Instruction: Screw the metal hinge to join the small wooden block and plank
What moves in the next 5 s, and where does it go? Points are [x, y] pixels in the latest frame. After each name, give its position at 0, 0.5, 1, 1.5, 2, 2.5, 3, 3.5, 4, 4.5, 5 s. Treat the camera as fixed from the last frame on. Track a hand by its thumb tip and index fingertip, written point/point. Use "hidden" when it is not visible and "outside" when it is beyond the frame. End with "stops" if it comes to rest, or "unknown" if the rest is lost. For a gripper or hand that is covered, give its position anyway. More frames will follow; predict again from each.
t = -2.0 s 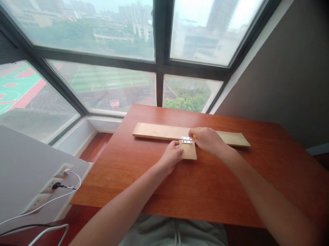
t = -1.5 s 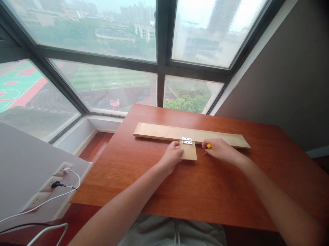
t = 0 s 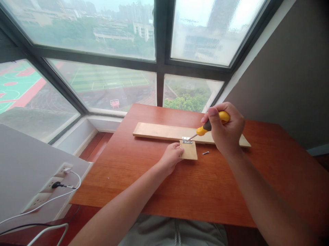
yellow and black screwdriver: [205, 128] [200, 130] [196, 128] [193, 126] [196, 125] stops
right hand: [208, 109]/[210, 117] [199, 114]/[203, 121] [198, 122]/[197, 118] [194, 121]/[190, 117] [200, 118]/[195, 111] [199, 119]/[192, 108] [196, 121]/[194, 111] [197, 118]/[196, 112] stops

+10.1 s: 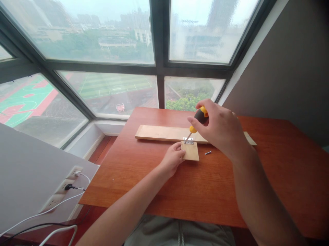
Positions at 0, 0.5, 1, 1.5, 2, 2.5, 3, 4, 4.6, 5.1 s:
right hand: [194, 118]/[197, 109] [198, 118]/[196, 111] [200, 122]/[196, 113] [200, 122]/[195, 114] [194, 122]/[195, 114] [198, 124]/[193, 111] [197, 121]/[195, 111] [196, 119]/[197, 111] [200, 125]/[195, 112] [198, 124]/[191, 112]

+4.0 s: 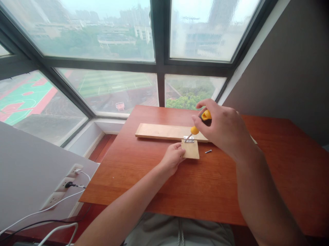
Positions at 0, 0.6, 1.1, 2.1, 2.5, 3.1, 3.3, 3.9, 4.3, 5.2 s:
right hand: [197, 117]/[198, 109] [201, 123]/[196, 110] [199, 122]/[193, 110] [197, 118]/[197, 112] [197, 118]/[197, 112] [197, 123]/[194, 113] [197, 118]/[197, 111] [198, 118]/[197, 111] [200, 123]/[196, 112] [200, 122]/[195, 113]

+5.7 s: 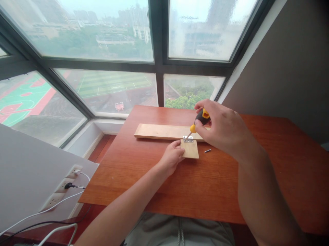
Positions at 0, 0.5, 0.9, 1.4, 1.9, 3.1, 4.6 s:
right hand: [200, 121]/[196, 111] [198, 123]/[194, 113] [199, 121]/[194, 110] [193, 118]/[195, 111] [194, 117]/[194, 111] [197, 124]/[190, 111] [196, 122]/[192, 109]

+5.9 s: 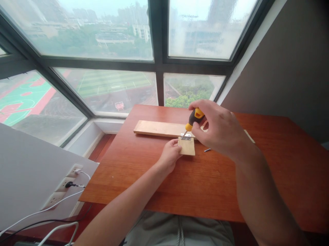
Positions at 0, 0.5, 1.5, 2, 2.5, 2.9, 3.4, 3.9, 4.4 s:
yellow and black screwdriver: [191, 123] [194, 120] [196, 117] [197, 116] [197, 116] [197, 118] stops
right hand: [197, 124]/[189, 112] [198, 117]/[194, 108] [201, 112]/[198, 100] [202, 113]/[201, 99] [201, 112]/[201, 97] [204, 115]/[200, 97] [206, 117]/[200, 98] [206, 116]/[199, 96] [205, 115]/[201, 94]

